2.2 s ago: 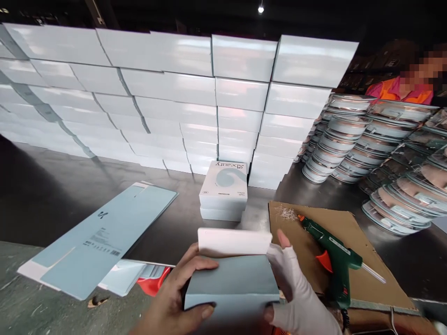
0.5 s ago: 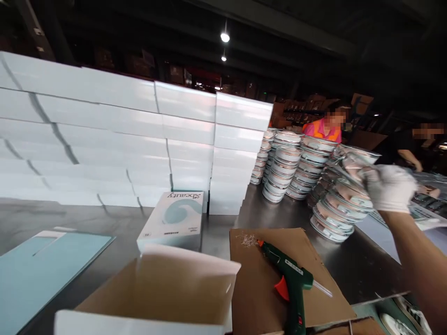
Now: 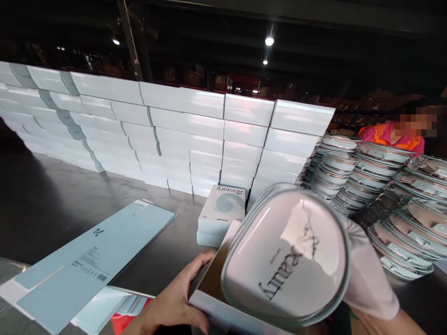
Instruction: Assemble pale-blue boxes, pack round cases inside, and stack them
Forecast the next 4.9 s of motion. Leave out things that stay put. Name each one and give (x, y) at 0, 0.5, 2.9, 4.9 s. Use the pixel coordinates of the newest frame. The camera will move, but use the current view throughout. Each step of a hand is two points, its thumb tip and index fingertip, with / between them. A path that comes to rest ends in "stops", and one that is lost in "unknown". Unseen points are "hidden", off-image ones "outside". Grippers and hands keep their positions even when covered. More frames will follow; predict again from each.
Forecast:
pale-blue box: (213, 288) (232, 285) (233, 273) (226, 196)
pale-blue box: (94, 259) (94, 259) (94, 259) (72, 249)
green hot glue gun: (332, 295) (332, 295) (326, 292) (313, 289)
round clear-lidded case: (364, 224) (229, 283) hidden hidden
left hand: outside/(222, 256) outside/(208, 273) (212, 295)/(221, 260) (96, 215)/(66, 222)

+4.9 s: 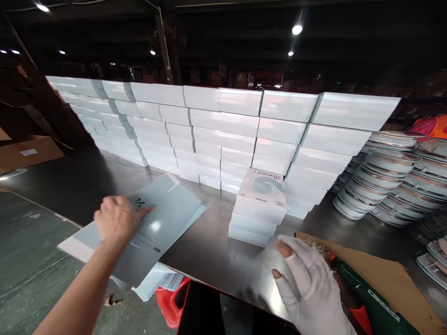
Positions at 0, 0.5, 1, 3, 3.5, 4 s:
pale-blue box: (136, 228) (218, 309) (259, 275) (278, 305) (270, 317) (267, 324)
right hand: (281, 267)/(280, 247) (261, 333)/(254, 314) (334, 303)/(359, 250) unknown

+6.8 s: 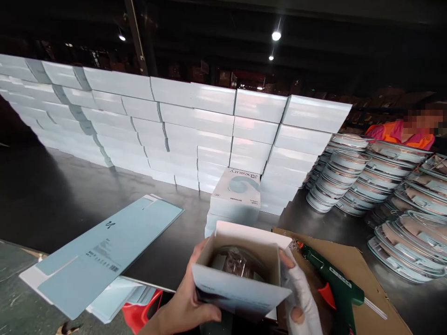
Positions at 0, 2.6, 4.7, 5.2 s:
pale-blue box: (241, 274) (243, 269) (241, 180) (241, 180)
pale-blue box: (106, 249) (106, 249) (100, 238) (179, 309)
green hot glue gun: (335, 281) (337, 284) (341, 288) (341, 288)
left hand: (212, 332)/(220, 248) (218, 287)/(233, 256) (126, 199)/(103, 204) unknown
right hand: (291, 314)/(271, 261) (347, 281)/(351, 299) (259, 259)/(254, 238) (222, 327)/(223, 285)

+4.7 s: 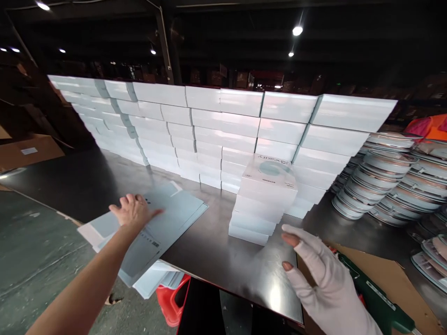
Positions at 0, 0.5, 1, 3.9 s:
pale-blue box: (143, 228) (221, 299) (275, 279) (263, 322)
right hand: (291, 261)/(286, 240) (255, 322)/(253, 282) (313, 292)/(348, 248) unknown

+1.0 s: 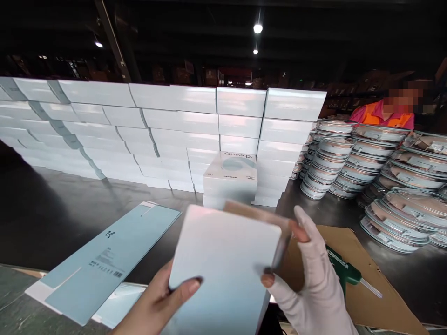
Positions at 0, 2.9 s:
pale-blue box: (223, 270) (236, 311)
left hand: (200, 278)/(208, 264) outside/(214, 294)

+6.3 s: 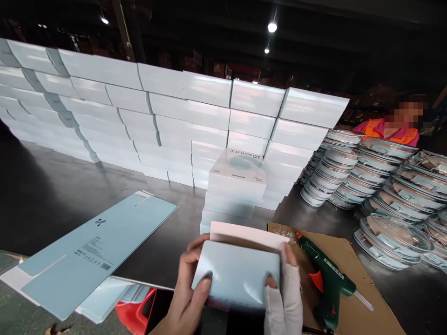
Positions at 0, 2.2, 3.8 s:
pale-blue box: (241, 270) (238, 260) (248, 151)
green hot glue gun: (330, 273) (326, 273) (321, 279)
left hand: (200, 270)/(207, 252) (214, 282)/(230, 250) (139, 232)/(145, 230)
right hand: (269, 279)/(283, 241) (329, 272)/(333, 280) (256, 180)/(266, 150)

